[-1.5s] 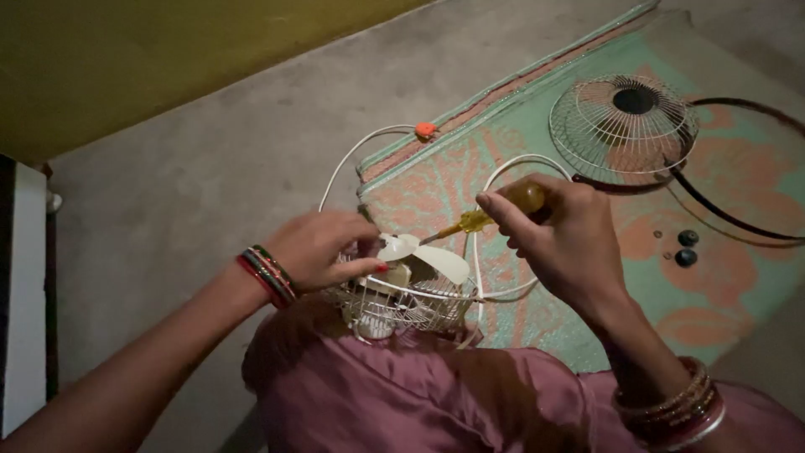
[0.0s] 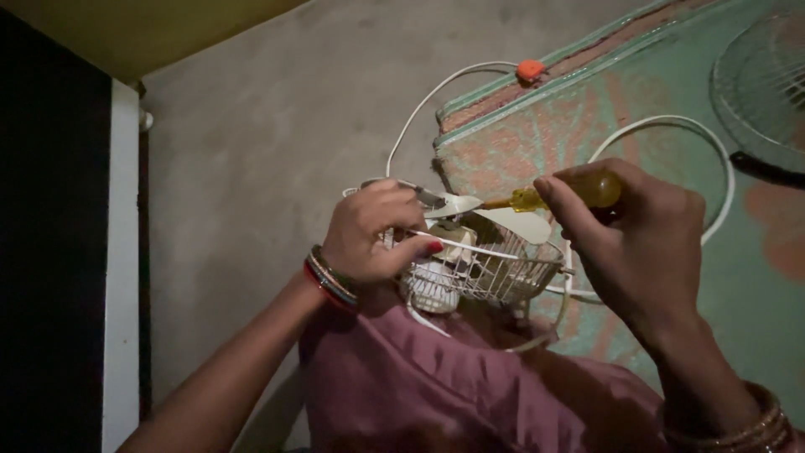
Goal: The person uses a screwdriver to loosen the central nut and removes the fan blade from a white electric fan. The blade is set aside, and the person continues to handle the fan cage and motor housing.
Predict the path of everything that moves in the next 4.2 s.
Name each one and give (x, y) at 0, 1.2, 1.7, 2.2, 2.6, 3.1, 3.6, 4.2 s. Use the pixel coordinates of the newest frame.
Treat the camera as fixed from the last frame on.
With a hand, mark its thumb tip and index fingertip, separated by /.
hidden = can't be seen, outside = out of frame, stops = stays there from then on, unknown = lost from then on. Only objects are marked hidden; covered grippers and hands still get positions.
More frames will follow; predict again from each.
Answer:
yellow-handled screwdriver: (538, 198) (535, 146) (543, 140) (550, 128) (559, 122) (600, 124) (584, 115) (574, 112)
white five-blade fan propeller: (460, 205) (453, 141) (459, 136) (460, 134) (464, 127) (465, 122) (461, 130) (452, 146)
white fan body with motor and rear cage: (447, 252) (432, 173) (434, 169) (436, 167) (441, 161) (440, 158) (437, 166) (424, 177)
left hand: (436, 243)/(412, 232) (409, 97)/(415, 108) (420, 86)/(426, 97) (422, 81)/(431, 93) (426, 75)/(434, 93) (420, 59)/(429, 69) (417, 62)/(429, 76) (386, 67)/(391, 92)
right hand: (546, 185)/(558, 178) (553, 139)/(556, 129) (561, 131)/(562, 123) (568, 117)/(567, 111) (577, 111)/(574, 104) (622, 104)/(624, 105) (614, 96)/(602, 100) (605, 89)/(597, 96)

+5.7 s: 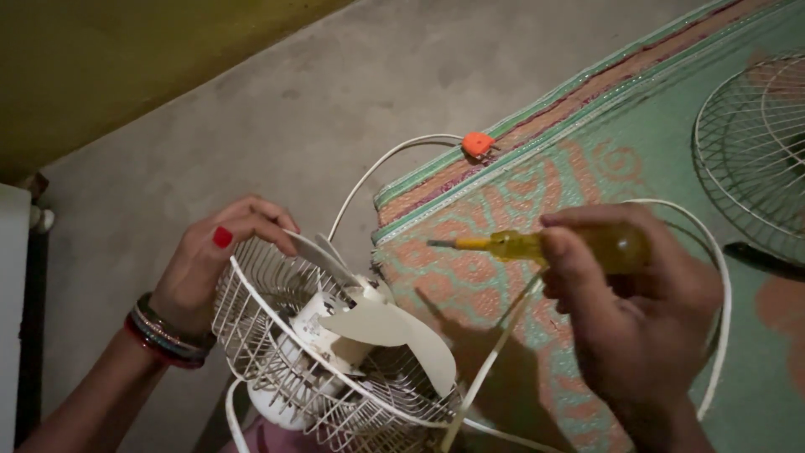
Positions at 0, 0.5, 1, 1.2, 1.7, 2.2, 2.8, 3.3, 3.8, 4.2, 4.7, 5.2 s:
yellow-handled screwdriver: (528, 247) (530, 262) (524, 280) (525, 273) (538, 277) (543, 264) (552, 281) (534, 269) (537, 292) (512, 213) (471, 237) (472, 239)
white five-blade fan propeller: (370, 293) (373, 287) (377, 288) (377, 287) (380, 291) (395, 290) (400, 287) (405, 293) (409, 297) (411, 300) (416, 309) (419, 312)
white fan body with motor and rear cage: (323, 337) (333, 326) (332, 328) (331, 328) (334, 329) (346, 328) (355, 330) (359, 333) (364, 341) (365, 341) (365, 345) (370, 349)
left hand: (224, 228)/(284, 252) (252, 206)/(303, 228) (245, 213)/(293, 217) (245, 216)/(290, 219) (252, 220)/(290, 216) (283, 202)/(331, 212) (294, 221)/(326, 230) (297, 231)/(334, 206) (307, 239)/(316, 240) (313, 245)/(318, 259) (318, 268)/(317, 278) (332, 292)/(320, 294)
right hand: (556, 231)/(556, 218) (568, 237)/(561, 237) (565, 255)/(554, 252) (573, 243)/(559, 246) (575, 245)/(568, 252) (612, 233)/(586, 239) (593, 247)/(569, 248) (584, 237)/(560, 235) (537, 263)/(543, 274) (491, 242)/(495, 202) (502, 289)/(474, 262) (420, 346)/(381, 268)

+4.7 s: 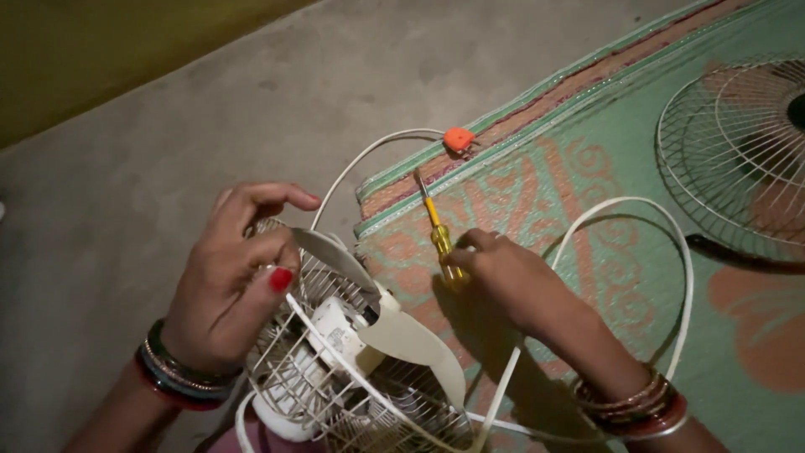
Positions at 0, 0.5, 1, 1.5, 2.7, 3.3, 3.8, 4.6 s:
white five-blade fan propeller: (385, 306) (388, 309) (387, 309) (455, 240) (450, 258) (451, 270) (463, 279) (502, 305)
white fan body with motor and rear cage: (335, 344) (341, 349) (330, 371) (335, 358) (351, 409) outside outside outside
left hand: (285, 267)/(284, 278) (299, 291)/(288, 294) (314, 295)/(305, 295) (284, 300)/(280, 303) (319, 341)/(310, 333) (308, 403)/(304, 380) (283, 418)/(294, 397) (295, 394)/(313, 382)
right hand: (470, 284)/(442, 259) (390, 342)/(351, 266) (402, 352)/(357, 297) (451, 274)/(427, 228) (453, 289)/(419, 238) (455, 308)/(429, 237) (486, 306)/(465, 246) (537, 346)/(500, 270)

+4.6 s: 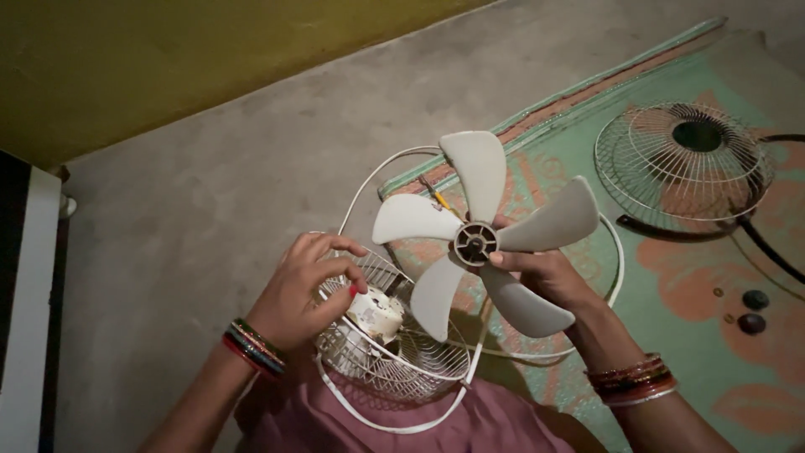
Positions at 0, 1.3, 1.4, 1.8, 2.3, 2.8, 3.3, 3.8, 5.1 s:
white five-blade fan propeller: (474, 243) (434, 248) (430, 250) (393, 255) (356, 262) (337, 282) (340, 318) (326, 334) (149, 360)
white fan body with motor and rear cage: (375, 317) (350, 358) stops
left hand: (345, 290)/(354, 286) (400, 291)/(419, 273) (386, 268)/(404, 252) (338, 272)/(361, 267) (293, 303)/(312, 286) (283, 363)/(317, 329) (279, 411)/(311, 388) (270, 436)/(300, 408) outside/(115, 439)
right hand: (494, 259)/(474, 226) (435, 267)/(439, 189) (431, 271)/(439, 191) (414, 292)/(425, 205) (418, 279)/(414, 243) (453, 264)/(439, 274) (430, 269)/(431, 280) (409, 285)/(402, 292) (255, 284)/(293, 306)

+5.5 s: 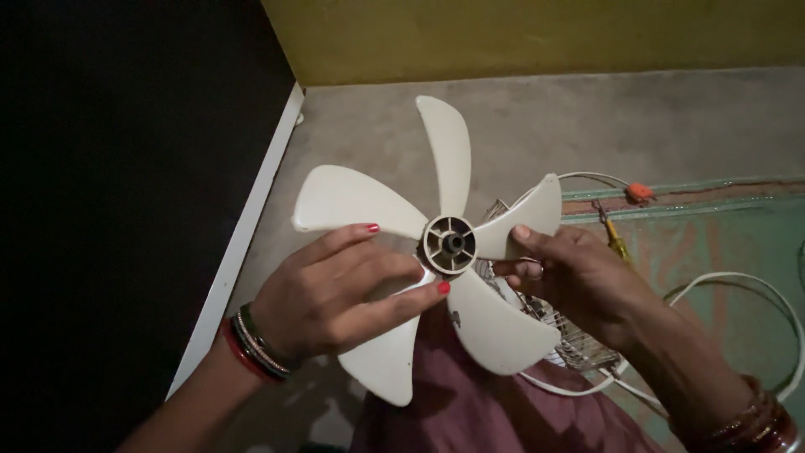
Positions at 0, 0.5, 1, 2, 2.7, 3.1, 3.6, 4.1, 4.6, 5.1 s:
white five-blade fan propeller: (449, 244) (414, 233) (448, 223) (554, 205) (628, 207) (687, 220) (787, 287) outside outside (787, 298)
white fan body with motor and rear cage: (535, 308) (535, 308) (535, 308) (535, 308) (529, 299) (533, 301) (576, 298) (644, 295) (662, 284) (642, 279)
left hand: (413, 290)/(440, 286) (388, 300)/(407, 294) (425, 296)/(443, 288) (458, 265)/(466, 217) (489, 257)/(476, 251) (481, 271)/(482, 239) (548, 254)/(556, 216) (680, 231)/(641, 202) (687, 198)/(660, 196) (676, 203)/(658, 191)
right hand: (520, 227)/(516, 249) (502, 266)/(501, 237) (502, 302)/(491, 284) (603, 270)/(589, 266) (659, 269)/(642, 268) (710, 282)/(697, 279) (801, 348)/(785, 344) outside outside (795, 330)/(803, 330)

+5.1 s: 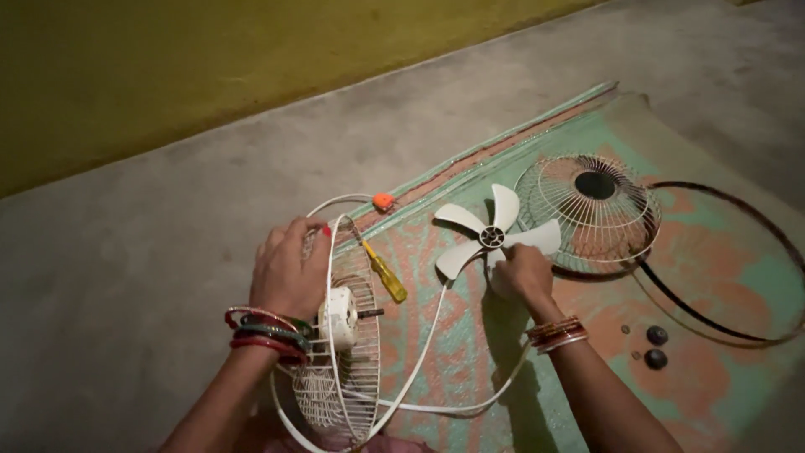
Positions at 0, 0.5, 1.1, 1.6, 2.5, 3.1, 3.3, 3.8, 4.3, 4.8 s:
white fan body with motor and rear cage: (337, 317) (337, 313) (347, 304) (335, 302) (320, 299) (318, 301) (324, 313) (343, 332) (369, 333) (382, 319)
left hand: (324, 236)/(317, 226) (339, 222)/(321, 217) (361, 203)/(344, 200) (336, 204)/(329, 197) (304, 193)/(304, 200) (298, 199)/(294, 211) (310, 213)/(310, 210) (337, 237)/(328, 227) (396, 231)/(376, 220) (431, 224)/(408, 213)
right hand: (499, 263)/(507, 259) (384, 282)/(393, 256) (410, 306)/(416, 292) (376, 451)/(368, 442) (316, 452)/(309, 444) (394, 446)/(389, 432) (471, 410)/(449, 392) (557, 360)/(557, 349) (591, 345)/(588, 340) (601, 345)/(594, 344)

